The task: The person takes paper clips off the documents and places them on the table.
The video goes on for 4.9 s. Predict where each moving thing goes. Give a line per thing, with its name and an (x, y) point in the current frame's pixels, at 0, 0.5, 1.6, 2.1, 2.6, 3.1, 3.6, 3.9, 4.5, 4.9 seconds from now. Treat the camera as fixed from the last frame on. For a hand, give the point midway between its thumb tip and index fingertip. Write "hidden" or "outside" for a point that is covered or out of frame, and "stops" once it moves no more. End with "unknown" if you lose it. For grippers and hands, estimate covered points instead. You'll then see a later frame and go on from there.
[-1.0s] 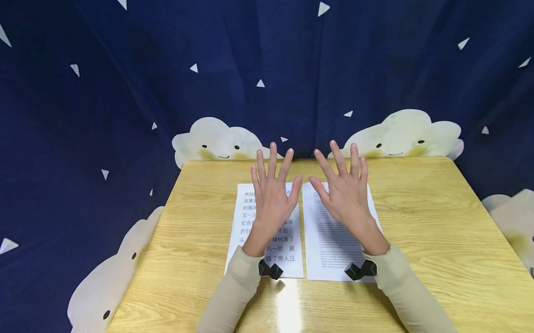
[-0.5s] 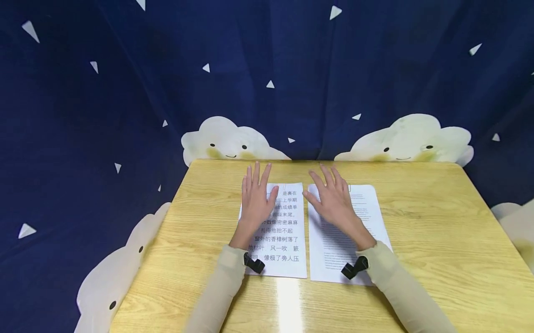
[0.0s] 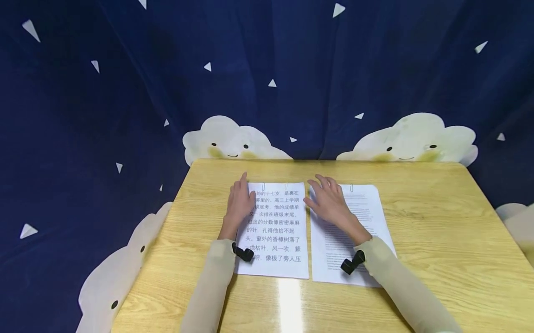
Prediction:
document with large Chinese text: (273, 228) (273, 228) (271, 223) (276, 223) (278, 224) (297, 231) (303, 233) (307, 235) stops
yellow paper clip: (286, 187) (286, 187) (285, 175) (289, 171) (292, 167) (313, 176) (320, 177) (324, 178) stops
blue paper clip: (263, 188) (263, 188) (259, 176) (261, 172) (262, 168) (282, 176) (289, 177) (291, 179) stops
left hand: (252, 181) (251, 180) (247, 174) (248, 171) (249, 169) (268, 175) (274, 177) (278, 177) stops
right hand: (309, 189) (309, 190) (314, 177) (320, 170) (319, 167) (320, 172) (325, 174) (327, 174) stops

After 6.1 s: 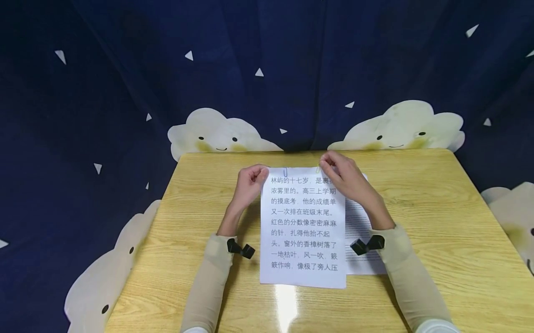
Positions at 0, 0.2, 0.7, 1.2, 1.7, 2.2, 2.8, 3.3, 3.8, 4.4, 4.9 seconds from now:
yellow paper clip: (318, 170) (319, 170) (320, 169) (322, 165) (328, 165) (334, 164) (354, 162) (367, 161) (373, 164) (378, 170) (377, 173)
right hand: (323, 165) (323, 164) (324, 164) (326, 161) (330, 160) (340, 160) (358, 155) (370, 154) (375, 157) (379, 163) (380, 167)

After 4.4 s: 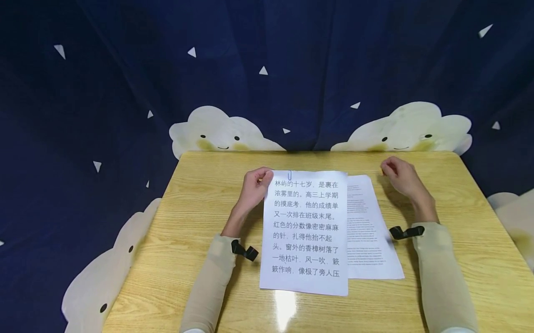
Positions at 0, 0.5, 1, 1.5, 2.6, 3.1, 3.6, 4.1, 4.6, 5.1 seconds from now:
right hand: (384, 166) (385, 169) (384, 170) (384, 171) (385, 173) (384, 172) (385, 171) (379, 160) (366, 156) (347, 165)

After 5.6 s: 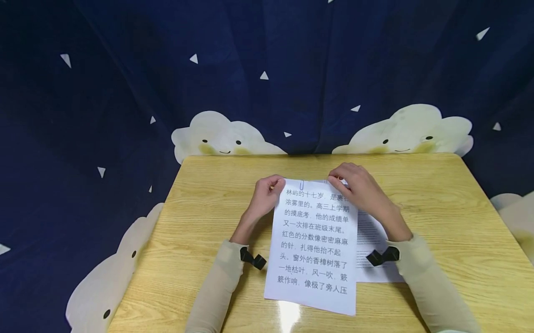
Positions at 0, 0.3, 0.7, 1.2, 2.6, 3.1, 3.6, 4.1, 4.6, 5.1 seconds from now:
document with large Chinese text: (315, 244) (317, 246) (319, 248) (322, 251) (323, 255) stops
blue paper clip: (301, 186) (303, 187) (305, 187) (310, 189) (314, 192) stops
left hand: (288, 183) (290, 183) (292, 184) (296, 187) (301, 188) stops
right hand: (331, 180) (325, 185) (322, 185) stops

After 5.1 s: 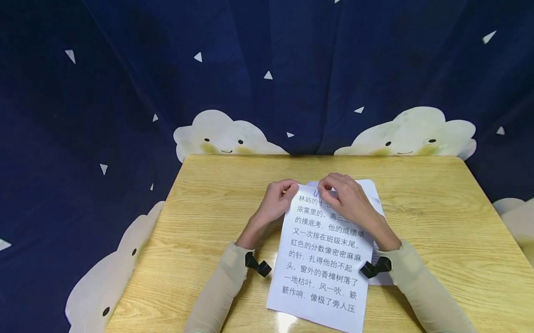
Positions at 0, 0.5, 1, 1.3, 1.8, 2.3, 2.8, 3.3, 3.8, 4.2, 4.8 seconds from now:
blue paper clip: (317, 191) (316, 190) (316, 190) (316, 189) (317, 188) (317, 187) (319, 186) (320, 185) (325, 182) (336, 175) (348, 169)
right hand: (323, 189) (323, 188) (322, 187) (322, 187) (322, 187) (323, 186) (325, 185) (325, 184) (330, 181) (342, 173) (355, 168)

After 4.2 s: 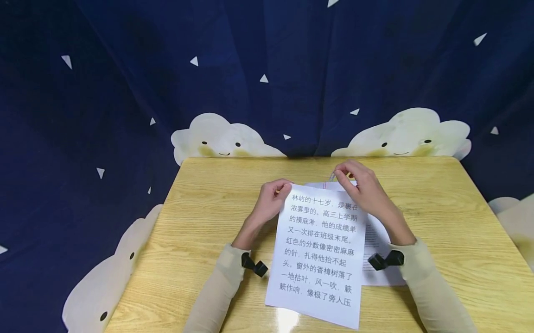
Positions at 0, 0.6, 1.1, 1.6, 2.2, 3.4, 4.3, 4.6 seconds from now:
blue paper clip: (332, 176) (344, 171) (364, 164) (368, 164) (372, 165) (387, 173) (387, 182) (388, 183)
right hand: (337, 174) (350, 169) (369, 163) (373, 161) (377, 162) (389, 169) (393, 178) (393, 179)

